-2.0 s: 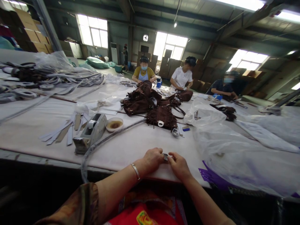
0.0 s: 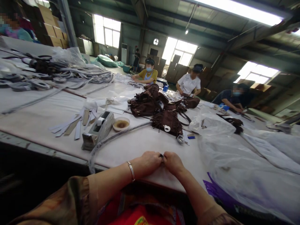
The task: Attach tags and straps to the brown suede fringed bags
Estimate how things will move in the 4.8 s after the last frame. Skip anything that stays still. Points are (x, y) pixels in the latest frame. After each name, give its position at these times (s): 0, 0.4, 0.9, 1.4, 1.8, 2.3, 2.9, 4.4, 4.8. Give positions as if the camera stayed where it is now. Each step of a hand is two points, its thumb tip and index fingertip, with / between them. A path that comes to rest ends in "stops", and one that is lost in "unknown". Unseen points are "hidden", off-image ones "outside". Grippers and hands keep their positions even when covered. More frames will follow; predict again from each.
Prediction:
grey paper-wrapped bag strap: (95, 151) (96, 154) (98, 157) (101, 156) (106, 158) (112, 157) (118, 158) (154, 162) (155, 157)
left hand: (159, 162)/(159, 162) (160, 160)/(161, 161) (157, 161)/(158, 162) (152, 161)/(152, 161) (158, 165)/(160, 164) (159, 165)/(160, 165) (156, 164)/(157, 163) (150, 168)/(152, 166) (152, 166)/(153, 166)
right hand: (165, 157)/(165, 161) (165, 155)/(164, 157) (162, 155)/(161, 157) (161, 157)/(161, 160) (161, 157)/(159, 159) (162, 157)/(162, 160) (160, 156)/(160, 158) (156, 158)/(156, 161) (157, 157)/(158, 161)

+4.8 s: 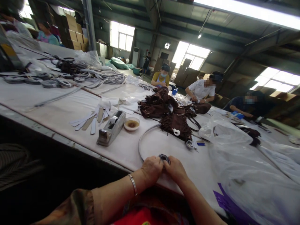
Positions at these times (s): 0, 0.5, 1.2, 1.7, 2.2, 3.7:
grey paper-wrapped bag strap: (163, 159) (162, 164) (161, 174) (164, 164) (162, 160) (156, 146)
left hand: (160, 168)/(161, 168) (157, 168)/(157, 168) (161, 189)/(159, 184) (158, 169)/(159, 169) (159, 166)/(159, 164) (151, 148)/(152, 149)
right hand: (165, 160)/(166, 164) (164, 160)/(163, 162) (164, 173)/(165, 176) (166, 161)/(166, 161) (165, 160)/(166, 163) (160, 141)/(158, 140)

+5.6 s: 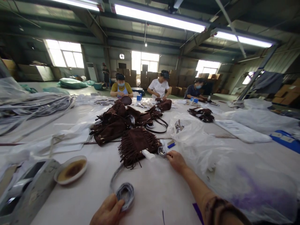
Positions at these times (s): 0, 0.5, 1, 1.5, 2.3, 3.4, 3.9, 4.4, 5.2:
grey paper-wrapped bag strap: hidden hidden hidden (125, 197) (125, 198) (125, 199) (122, 196) (106, 193) (107, 196)
brown and white paper strip: hidden hidden (166, 148) (159, 192) (149, 195) (146, 199) (145, 200) (124, 208) (121, 211)

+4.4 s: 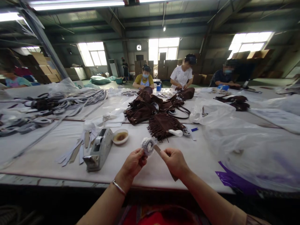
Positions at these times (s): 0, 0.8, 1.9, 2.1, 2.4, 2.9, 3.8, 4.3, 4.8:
grey paper-wrapped bag strap: (149, 146) (149, 148) (163, 160) (164, 160) (164, 159) (164, 162) (165, 164) (164, 161) (167, 165)
brown and white paper strip: (162, 155) (159, 157) (162, 157) (163, 156) (162, 155) (159, 159) (161, 160) (160, 160) (168, 168)
left hand: (145, 150)/(146, 151) (146, 152)/(148, 153) (161, 166)/(162, 170) (162, 167)/(163, 170) (160, 166)/(162, 169) (160, 170)/(161, 172) (161, 173)/(162, 173) (162, 168)/(161, 169) (166, 173)/(163, 172)
right hand: (161, 152)/(164, 161) (158, 156)/(159, 157) (163, 164)/(164, 165) (164, 163)/(166, 165) (165, 164)/(166, 164) (162, 169)/(161, 163) (166, 168)/(167, 169) (169, 176)/(168, 168) (171, 175)/(165, 174)

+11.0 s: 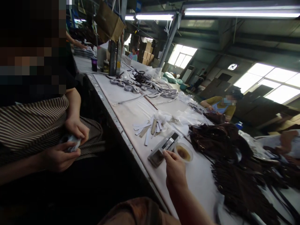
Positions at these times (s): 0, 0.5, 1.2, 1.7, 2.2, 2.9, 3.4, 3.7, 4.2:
piece of clear tape: (165, 150) (158, 162) outside outside outside outside hidden hidden hidden
right hand: (163, 150)/(163, 152) (155, 165)/(154, 167) outside outside outside outside outside outside outside

